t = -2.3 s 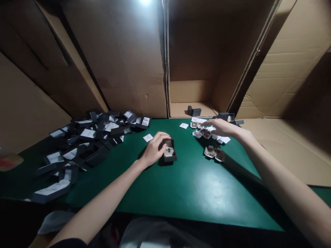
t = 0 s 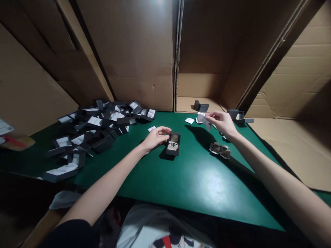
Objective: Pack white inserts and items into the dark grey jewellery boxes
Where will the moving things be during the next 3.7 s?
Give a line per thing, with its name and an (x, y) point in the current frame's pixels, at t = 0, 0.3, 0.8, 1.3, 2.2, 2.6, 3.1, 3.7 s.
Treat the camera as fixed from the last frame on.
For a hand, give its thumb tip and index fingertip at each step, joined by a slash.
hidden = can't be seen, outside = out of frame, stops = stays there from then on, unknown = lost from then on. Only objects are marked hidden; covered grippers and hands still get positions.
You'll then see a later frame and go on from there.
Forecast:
white folded paper liner: (203, 118) (202, 117) (191, 132) (178, 141) (175, 142) (176, 142) (175, 139) (172, 140)
white folded box insert: (207, 125) (196, 135) stops
left hand: (171, 137)/(171, 131) (171, 137)/(171, 132) (170, 135)/(169, 129) (171, 135)/(170, 130) (172, 135)/(173, 131) (171, 136)/(171, 129) (175, 144)/(173, 131) (168, 144)/(172, 133)
right hand: (206, 117)/(207, 119) (205, 114)/(207, 119) (196, 128)/(195, 128) (185, 144)/(186, 143) (182, 142)/(182, 143) (179, 146)/(180, 147) (183, 146)/(176, 143) (182, 148)/(172, 145)

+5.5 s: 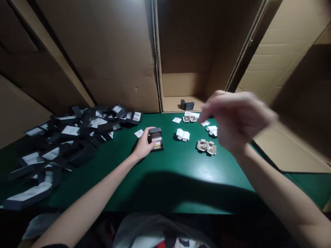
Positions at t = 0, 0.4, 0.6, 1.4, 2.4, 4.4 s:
dark grey hinged jewellery box: (156, 139) (156, 140) (157, 140) (156, 141) (161, 140) (164, 142)
white folded box insert: (182, 135) (182, 135) (183, 136) (184, 139) (172, 143) (166, 148)
left hand: (156, 141)/(155, 130) (156, 140)/(154, 128) (156, 140)/(154, 128) (148, 136)/(147, 127) (158, 142)/(156, 134) (162, 144)/(162, 137)
right hand: (207, 112)/(199, 112) (184, 130)/(182, 127) (184, 141)/(180, 131) (186, 142)/(184, 139) (175, 147)/(172, 140) (169, 153)/(169, 148)

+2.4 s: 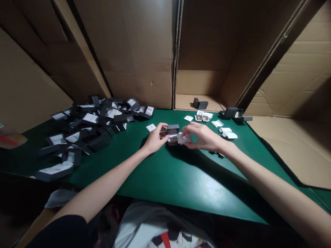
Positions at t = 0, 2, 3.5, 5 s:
white folded box insert: (185, 138) (177, 143) (178, 132) (180, 138)
left hand: (170, 137)/(168, 128) (173, 139)/(174, 132) (174, 135)/(171, 130) (174, 137)/(174, 135)
right hand: (187, 143)/(184, 136) (180, 149)/(180, 143) (183, 139)/(180, 128) (189, 144)/(183, 135)

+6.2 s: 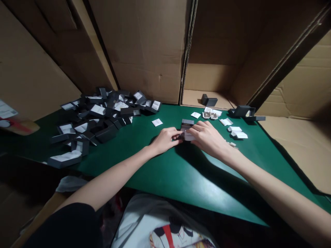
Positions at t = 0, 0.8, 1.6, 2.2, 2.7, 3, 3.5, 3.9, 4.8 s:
left hand: (181, 141)/(185, 134) (178, 140)/(183, 133) (178, 136)/(182, 133) (182, 137)/(183, 136) (183, 137)/(182, 136) (183, 136)/(181, 137) (185, 137)/(182, 138) (183, 137)/(185, 136) (187, 140)/(183, 141)
right hand: (195, 140)/(191, 135) (191, 139)/(184, 138) (189, 135)/(190, 136) stops

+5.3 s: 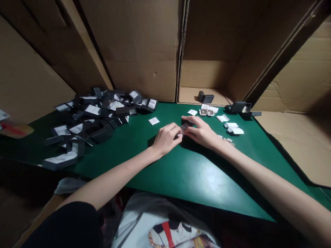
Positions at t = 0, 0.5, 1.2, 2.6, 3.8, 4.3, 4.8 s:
white folded box insert: (181, 134) (183, 131) (182, 130) (183, 136) (189, 137) stops
left hand: (179, 135)/(180, 135) (180, 134)/(180, 136) (180, 134)/(178, 138) (181, 152)/(188, 143) (185, 144)/(184, 138) (186, 147)/(193, 135) (183, 143)/(193, 136)
right hand: (186, 132)/(188, 134) (186, 132)/(188, 133) (186, 134)/(186, 134) (189, 134)/(190, 133) (208, 133)/(201, 130) (239, 120)/(235, 117) (227, 129)/(227, 128)

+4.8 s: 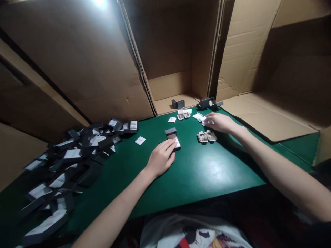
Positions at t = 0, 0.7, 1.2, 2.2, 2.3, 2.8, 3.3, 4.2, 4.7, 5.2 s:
dark grey hinged jewellery box: (173, 138) (173, 138) (173, 138) (174, 154) (174, 155) (176, 153) (177, 152) (178, 158) stops
white folded box insert: (176, 143) (176, 143) (176, 143) (175, 154) (174, 155) (177, 155) (178, 155) (179, 159) (178, 160) (181, 163)
white square lid card: (140, 141) (140, 141) (148, 140) (164, 149) (166, 150) (170, 148) (174, 146) (174, 150) (173, 151) (176, 153)
white folded box insert: (207, 122) (202, 125) (201, 125) (198, 126) stops
left hand: (173, 152)/(179, 143) (161, 142)/(162, 134) (148, 143)/(148, 136) (166, 144)/(161, 135) (169, 147)/(164, 136) (172, 150)/(171, 138) (172, 149)/(172, 141) (174, 148)/(172, 147) (171, 148)/(171, 144) (174, 153)/(174, 146)
right hand: (206, 125)/(205, 124) (201, 125)/(200, 124) (189, 133)/(185, 131) (177, 150)/(173, 147) (176, 151)/(173, 148) (177, 147)/(179, 148) (179, 147)/(185, 148) (175, 148)/(178, 145) (179, 152)/(175, 144) (178, 149)/(175, 145)

